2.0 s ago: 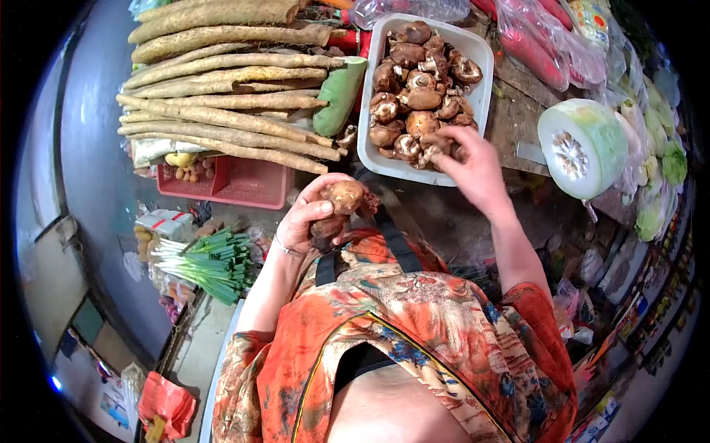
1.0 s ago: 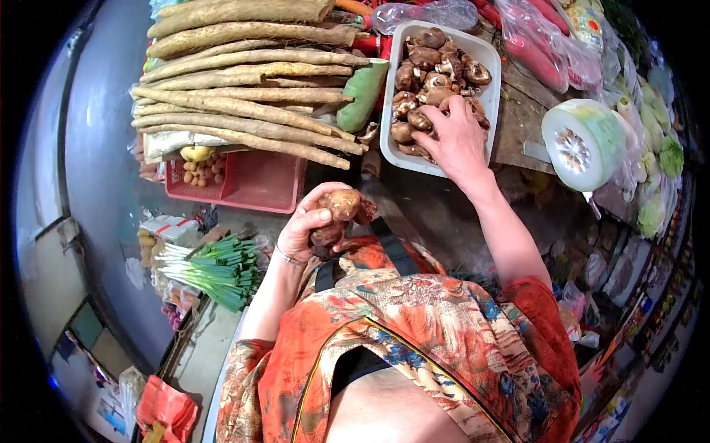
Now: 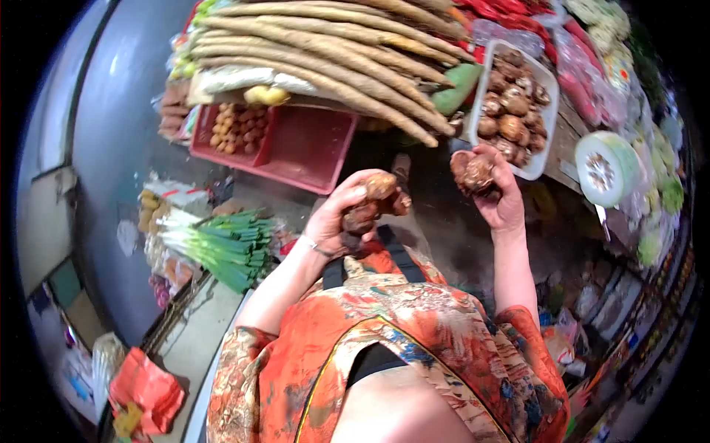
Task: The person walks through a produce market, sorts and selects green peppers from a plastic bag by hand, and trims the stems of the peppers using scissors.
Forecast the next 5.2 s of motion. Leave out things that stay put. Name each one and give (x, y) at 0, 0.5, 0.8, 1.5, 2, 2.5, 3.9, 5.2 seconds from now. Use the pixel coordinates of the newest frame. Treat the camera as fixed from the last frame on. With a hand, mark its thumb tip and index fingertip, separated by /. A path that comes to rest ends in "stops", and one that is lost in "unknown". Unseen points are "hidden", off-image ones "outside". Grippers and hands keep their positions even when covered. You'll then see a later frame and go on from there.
handful of brown mushrooms: (373, 203) (326, 217) (314, 236) (168, 270) (130, 275) (93, 238) (57, 205) (40, 185)
left hand: (359, 188)/(383, 176) (299, 203)/(318, 185) (290, 222)/(309, 200) (154, 264)/(160, 242) (124, 271)/(124, 253) (90, 252)/(90, 234) (56, 211)/(56, 204) (38, 190)/(40, 186)
right hand: (495, 171)/(478, 149) (345, 231)/(324, 199) (341, 251)/(304, 227) (165, 273)/(148, 239) (124, 281)/(115, 255) (143, 142)/(150, 137) (115, 102)/(118, 100) (70, 112)/(71, 111)

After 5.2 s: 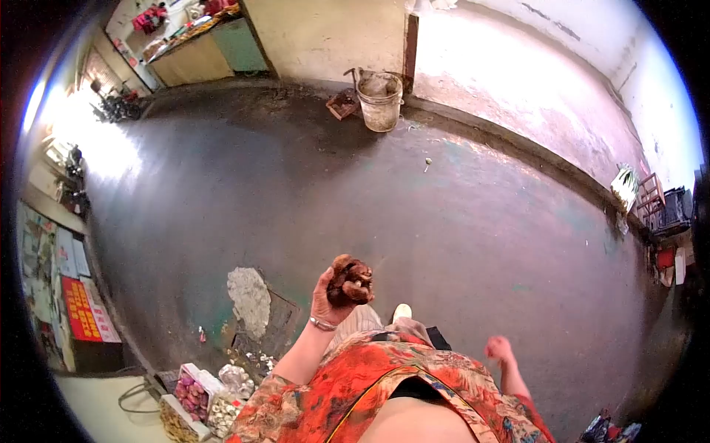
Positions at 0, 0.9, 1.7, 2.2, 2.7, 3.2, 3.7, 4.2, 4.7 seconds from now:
handful of brown mushrooms: (349, 281) (368, 85) (376, 48) hidden hidden hidden hidden hidden hidden
left hand: (332, 269)/(350, 259) (357, 74)/(370, 80) (373, 37)/(377, 46) (390, 53)/(382, 66) (425, 99)/(423, 104) (480, 106)/(476, 106) (538, 125)/(537, 126) (575, 167)/(572, 169) (581, 172)/(579, 174)
right hand: (488, 341)/(488, 346) (469, 241)/(467, 241) (463, 161)/(463, 166) (455, 149)/(455, 155) (469, 204)/(469, 207) (509, 204)/(507, 206) (525, 198)/(523, 202) (530, 252)/(527, 253) (558, 253)/(554, 255)

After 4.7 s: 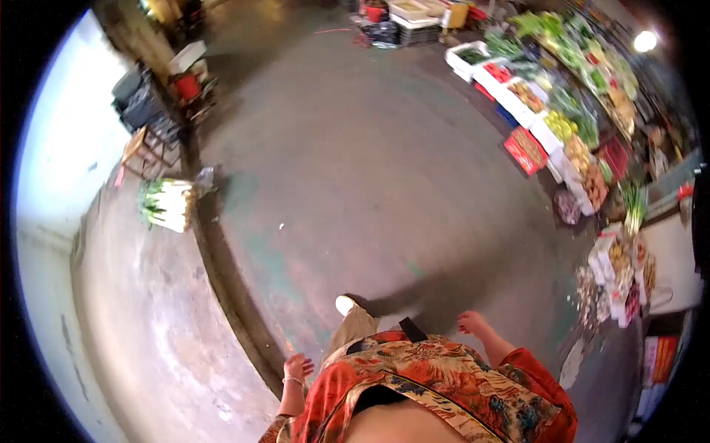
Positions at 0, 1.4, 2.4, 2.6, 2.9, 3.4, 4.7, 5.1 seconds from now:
left hand: (301, 355)/(303, 352) (267, 197)/(269, 198) (279, 79)/(280, 80) (289, 67)/(290, 69) (291, 60)/(291, 62) (307, 22)/(306, 24) (352, 14)/(353, 15) (360, 24)/(361, 26)
right hand: (460, 320)/(458, 318) (402, 164)/(401, 164) (379, 96)/(379, 100) (389, 67)/(390, 70) (377, 38)/(377, 41) (370, 32)/(370, 35) (363, 30)/(363, 32) (365, 40)/(371, 46)

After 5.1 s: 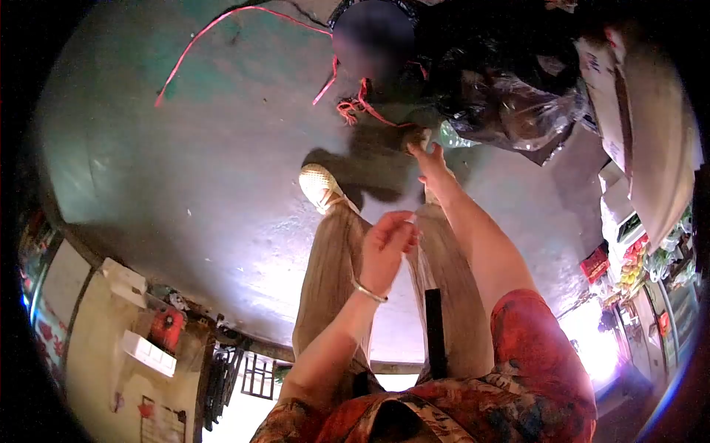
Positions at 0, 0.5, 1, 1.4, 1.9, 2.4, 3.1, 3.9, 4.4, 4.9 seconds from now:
brown taro root: (415, 140) (412, 144) hidden outside hidden hidden hidden hidden hidden hidden
clear green plastic bottle: (456, 135) (456, 135) (456, 135) (456, 135) (456, 135) (441, 136) (288, 40) hidden hidden hidden
long red plastic string: (261, 11) (261, 11) (261, 11) (261, 11) (261, 11) (261, 11) (261, 11) (261, 11) (261, 11) (301, 9)
left hand: (408, 226)/(412, 216) (426, 215)/(432, 205) (442, 207)/(445, 196) (445, 207)/(446, 197) (438, 200)/(444, 192) (434, 213)/(437, 206) (327, 176)/(328, 160) (320, 171)/(321, 159) (328, 171)/(329, 157) (342, 183)/(347, 172)
right hand: (408, 146)/(431, 145) (412, 148)/(415, 119) unknown

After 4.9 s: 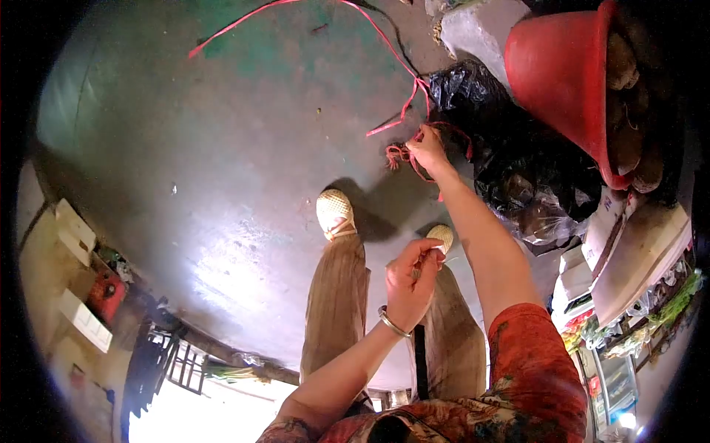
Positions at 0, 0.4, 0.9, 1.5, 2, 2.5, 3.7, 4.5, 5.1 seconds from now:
long red plastic string: (372, 24) (389, 84) (425, 271) (402, 315) (401, 309) (385, 293) (516, 338) (530, 329) (573, 303)
short tangled red string: (401, 155) (401, 155) (401, 155) (401, 155) (405, 146) (489, 253) outside (555, 437) (606, 389)
left hand: (434, 255)/(439, 246) (429, 250)/(430, 233) (454, 392)/(466, 388) (406, 409)/(406, 411) (388, 350)/(392, 353) (404, 360)/(405, 361) outside (568, 425)/(560, 430) (614, 389)/(609, 387)
right hand: (407, 143)/(418, 127) (464, 211)/(461, 204) (536, 383)/(537, 373) (526, 336)/(526, 315) (390, 156)/(400, 142) (513, 308)/(512, 290) outside (559, 440)/(563, 435) (599, 401)/(602, 401)

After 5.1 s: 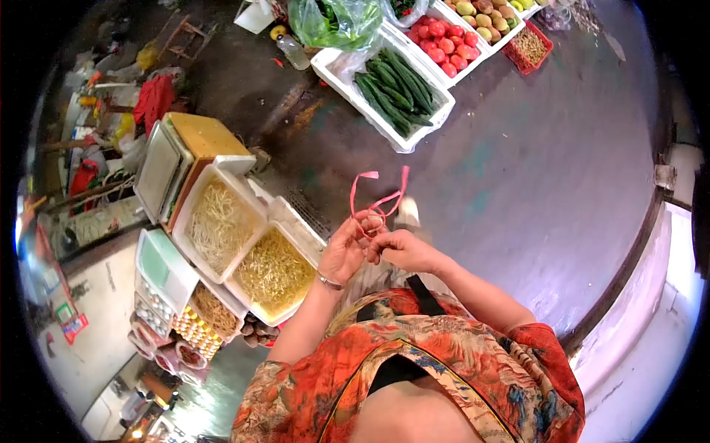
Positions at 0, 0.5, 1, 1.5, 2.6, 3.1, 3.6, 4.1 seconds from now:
long red plastic string: (375, 202) (352, 146) (360, 164) (354, 159) (360, 157) stops
short tangled red string: (372, 226) (372, 171) (366, 178) (358, 176) (363, 174) stops
large dark green cucumber: hidden hidden (379, 91) (381, 95) (380, 80) (384, 80) (406, 66) (408, 61)
left hand: (354, 220)/(369, 213) (343, 167)/(345, 164) (355, 184)/(356, 183) (351, 177)/(351, 177) (354, 176)/(354, 172) stops
right hand: (384, 253)/(374, 257) (404, 135)/(400, 136) (385, 100)/(389, 93) (388, 94)/(389, 99) (396, 86)/(396, 78) (385, 97)/(390, 90) (429, 76)/(427, 77) (419, 79)/(416, 82)

